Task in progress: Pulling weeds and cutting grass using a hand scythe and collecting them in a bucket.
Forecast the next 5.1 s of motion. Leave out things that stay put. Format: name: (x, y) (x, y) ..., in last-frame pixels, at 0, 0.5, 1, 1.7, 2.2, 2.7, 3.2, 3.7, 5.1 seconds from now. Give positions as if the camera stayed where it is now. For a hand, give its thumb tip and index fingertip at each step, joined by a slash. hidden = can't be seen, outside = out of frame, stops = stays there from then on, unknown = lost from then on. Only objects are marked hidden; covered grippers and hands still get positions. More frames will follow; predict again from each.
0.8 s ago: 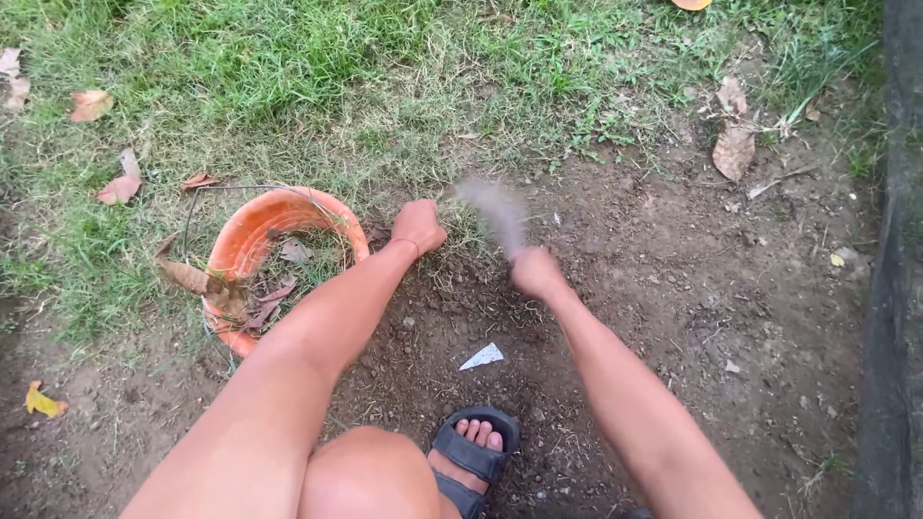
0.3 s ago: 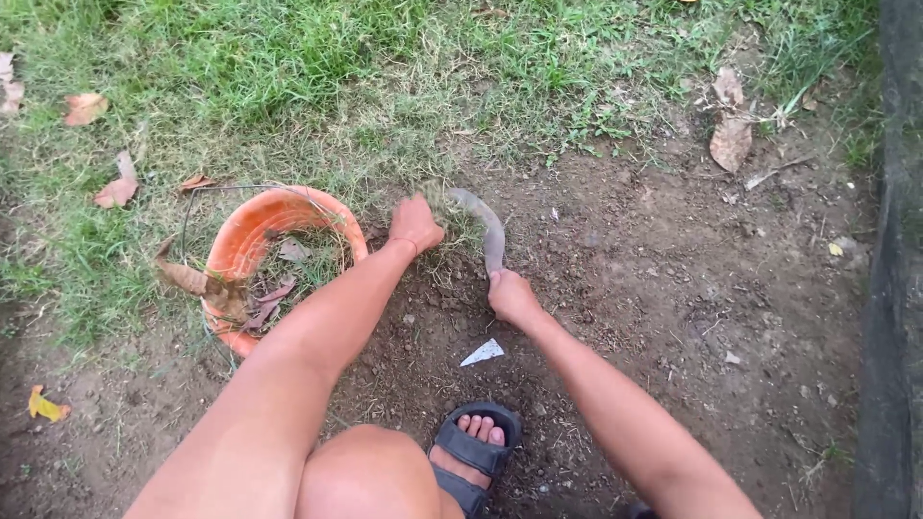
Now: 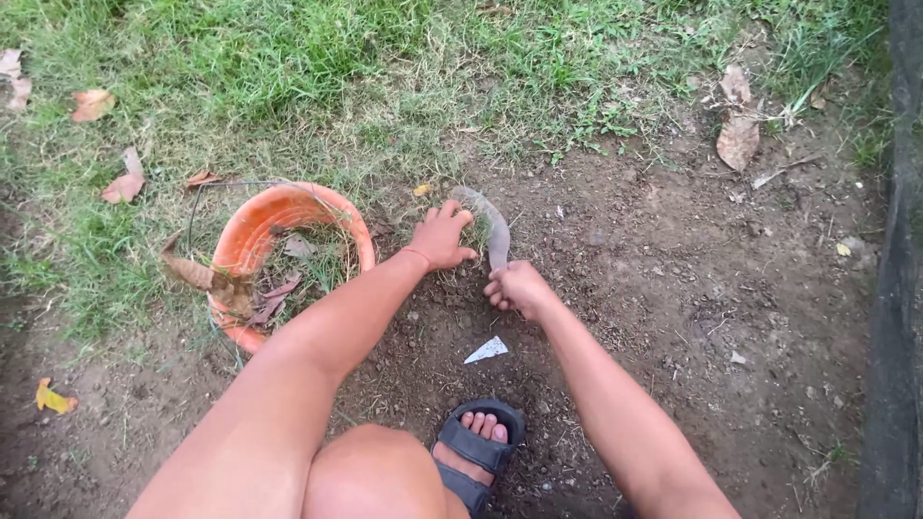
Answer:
curved hand sickle: (498, 235) (488, 243) (471, 253) (489, 234) (473, 253) (468, 252) (463, 254) (462, 255) (492, 260)
clump of grass and weeds: (464, 231) (452, 232) (443, 235) (433, 240) (428, 258) (433, 258) (429, 256) (427, 258) (465, 224)
left hand: (466, 254)/(470, 224) (432, 229)/(434, 225) (429, 236)/(430, 233) (420, 241)/(415, 239) (420, 269)/(414, 264) (448, 285)/(410, 235) (433, 280)/(414, 235) (426, 285)/(419, 229) (457, 230)/(457, 207)
right hand: (497, 270)/(490, 278) (486, 283)/(483, 291) (476, 289)/(480, 299) (511, 263)/(513, 266) (487, 289)/(491, 295) (486, 281)/(491, 290) (483, 282)/(485, 289) (486, 278)/(493, 284) (505, 290)/(506, 302)

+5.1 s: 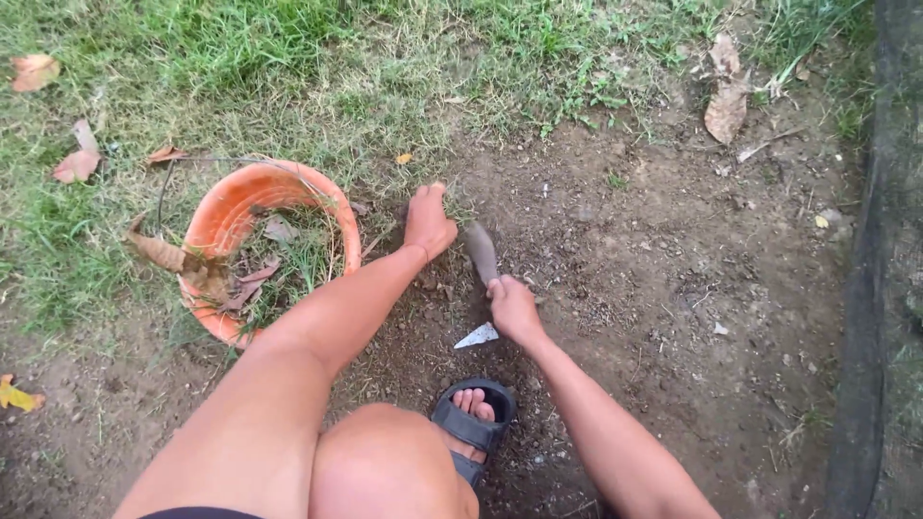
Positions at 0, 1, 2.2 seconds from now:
curved hand sickle: (480, 248) (589, 150) (749, 132)
left hand: (445, 217)/(445, 192) (491, 180)/(475, 150) (602, 141)/(568, 113)
right hand: (494, 279)/(495, 291) (576, 187)/(573, 189) (678, 139)/(675, 144)

